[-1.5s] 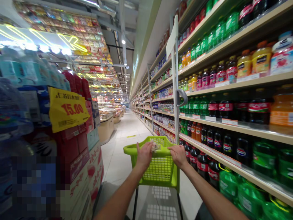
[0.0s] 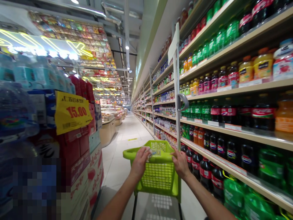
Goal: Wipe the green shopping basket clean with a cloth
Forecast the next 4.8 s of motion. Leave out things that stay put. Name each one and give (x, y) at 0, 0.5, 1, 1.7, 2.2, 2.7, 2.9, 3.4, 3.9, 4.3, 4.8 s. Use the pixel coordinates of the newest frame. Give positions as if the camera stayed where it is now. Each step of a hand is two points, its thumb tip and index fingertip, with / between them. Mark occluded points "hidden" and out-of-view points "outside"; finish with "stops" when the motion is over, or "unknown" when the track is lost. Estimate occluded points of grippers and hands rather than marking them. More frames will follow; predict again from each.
green shopping basket cart: (155, 168) (156, 167) (157, 168) (159, 167) (158, 166) (157, 167) (158, 167) (157, 167) (159, 167) stops
small white cloth: (149, 154) (137, 155) (151, 156) (148, 154) (145, 153) (154, 155) (145, 151) (133, 153) (138, 156) (150, 157) (154, 154)
left hand: (148, 157)/(151, 152) (135, 158)/(140, 152) (149, 158)/(154, 153) (146, 156)/(152, 151) (144, 154)/(151, 150) (149, 155)/(156, 151) (144, 154)/(149, 149) (133, 154)/(138, 148) (139, 157)/(142, 152) (148, 159)/(152, 154) (153, 156)/(158, 149)
right hand: (173, 156)/(171, 146) (173, 157)/(171, 146) (180, 153)/(176, 145) (186, 152)/(182, 144) (176, 153)/(173, 145) (177, 154)/(175, 147) (174, 152)/(172, 145) (171, 156)/(170, 146) (174, 157)/(172, 147) (176, 156)/(173, 147) (174, 155)/(172, 145)

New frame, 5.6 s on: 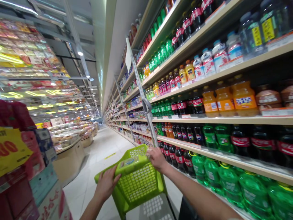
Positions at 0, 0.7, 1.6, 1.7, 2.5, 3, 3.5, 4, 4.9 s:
green shopping basket cart: (136, 178) (139, 180) (142, 178) (141, 176) (142, 181) (133, 188) (127, 187) (130, 185) (133, 182)
small white cloth: (148, 155) (149, 154) (159, 147) (149, 155) (147, 153) (141, 162) (149, 161) (150, 155) (157, 151)
left hand: (119, 174)/(118, 166) (124, 174)/(121, 167) (129, 173)/(126, 165) (131, 172)/(127, 165) (132, 173)/(127, 175) (136, 180)/(131, 173) (139, 182)/(137, 169) (137, 189)/(135, 172) (127, 196)/(126, 179)
right hand: (148, 155)/(144, 154) (152, 154)/(147, 152) (159, 150)/(155, 146) (151, 156)/(146, 152) (149, 153)/(145, 150) (144, 161)/(140, 160) (150, 162)/(145, 161) (151, 158)/(147, 158) (160, 158)/(153, 156)

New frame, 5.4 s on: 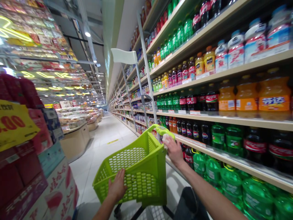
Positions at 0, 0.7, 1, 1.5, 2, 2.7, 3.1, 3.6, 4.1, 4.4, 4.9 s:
green shopping basket cart: (135, 168) (134, 171) (135, 168) (136, 168) (135, 168) (136, 169) (135, 168) (138, 166) (141, 168) stops
small white cloth: (166, 141) (167, 148) (170, 145) (167, 149) (173, 142) (159, 147) (158, 147) (152, 151) (140, 163) (108, 191) (124, 186)
left hand: (123, 186)/(125, 169) (123, 188)/(126, 170) (124, 188)/(127, 170) (122, 192)/(128, 171) (123, 193)/(129, 172) (125, 193)/(130, 172) (125, 192)/(130, 172) (120, 194)/(121, 176) (103, 209)/(108, 188) (91, 219)/(95, 199) (101, 205)/(108, 185)
right hand: (167, 147)/(161, 143) (170, 156)/(164, 151) (172, 155)/(165, 150) (170, 159)/(163, 154) (176, 151)/(170, 146) (160, 153)/(155, 151) (159, 154)/(153, 150) (153, 161)/(146, 157) (138, 171)/(133, 168) (106, 206)/(104, 205) (125, 198)/(122, 197)

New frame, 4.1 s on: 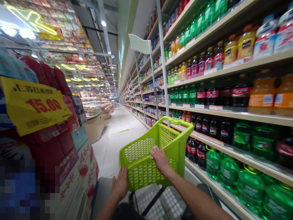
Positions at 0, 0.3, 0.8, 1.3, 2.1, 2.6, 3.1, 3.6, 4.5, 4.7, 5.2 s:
small white cloth: (154, 151) (126, 170) (140, 169) (153, 153) (167, 151) (178, 134) (188, 127) (192, 129) (177, 146) (171, 145) (162, 157)
left hand: (123, 184)/(126, 168) (113, 190)/(115, 175) (121, 180)/(126, 165) (131, 173)/(136, 159) (140, 167)/(142, 154) (140, 170)/(142, 155) (139, 171)/(142, 156) (140, 172)/(142, 156) (144, 172)/(144, 156) (143, 172)/(142, 156) (135, 176)/(133, 159)
right hand: (153, 158)/(148, 155) (126, 182)/(124, 180) (141, 178)/(138, 177) (155, 167)/(150, 163) (169, 160)/(164, 156) (181, 145)/(174, 139) (190, 134)/(184, 128) (191, 134)/(187, 127) (180, 154)/(173, 148) (175, 154)/(168, 149) (165, 162)/(158, 159)

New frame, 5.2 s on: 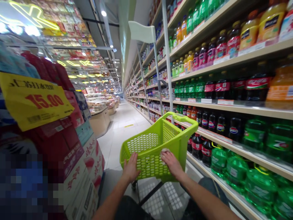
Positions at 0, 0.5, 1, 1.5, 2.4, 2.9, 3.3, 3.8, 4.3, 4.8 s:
small white cloth: (164, 153) (151, 167) (140, 175) (148, 161) (160, 152) (170, 142) (178, 141) (191, 122) (192, 124) (179, 130)
left hand: (136, 171)/(135, 154) (123, 179)/(124, 162) (116, 177)/(122, 161) (127, 173)/(132, 156) (141, 168)/(144, 152) (148, 166)/(150, 150) (152, 164)/(154, 148) (154, 162)/(156, 147) (152, 165)/(152, 148) (140, 168)/(142, 152)
right hand: (167, 158)/(160, 155) (149, 172)/(145, 171) (136, 181)/(135, 181) (148, 168)/(144, 166) (163, 158)/(157, 155) (175, 150)/(168, 146) (183, 149)/(175, 143) (196, 132)/(189, 126) (194, 133)/(188, 128) (179, 139)/(171, 135)

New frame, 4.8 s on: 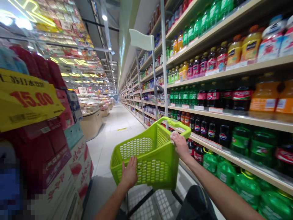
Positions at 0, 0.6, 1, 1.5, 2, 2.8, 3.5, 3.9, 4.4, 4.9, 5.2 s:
green shopping basket cart: (148, 156) (149, 157) (150, 158) (152, 157) (151, 154) (149, 149) (152, 146) (151, 146) (148, 147) stops
small white cloth: (174, 136) (158, 147) (165, 143) (163, 145) (167, 145) (158, 152) (144, 169) (156, 159) (155, 176) (164, 159) (166, 169)
left hand: (134, 176)/(136, 158) (125, 182)/(127, 162) (126, 183)/(126, 163) (122, 185)/(122, 165) (121, 184)/(123, 166) (137, 179)/(139, 163) (138, 178)/(142, 163) (138, 178)/(143, 163) (136, 176)/(142, 163) (145, 173)/(149, 160) (148, 176)/(152, 162)
right hand: (173, 145)/(166, 140) (160, 151)/(154, 149) (165, 149)/(158, 145) (163, 151)/(156, 147) (171, 152)/(163, 147) (159, 157)/(153, 154) (148, 172)/(142, 167) (157, 165)/(152, 160) (154, 178)/(150, 177) (168, 171)/(161, 165) (170, 172)/(163, 167)

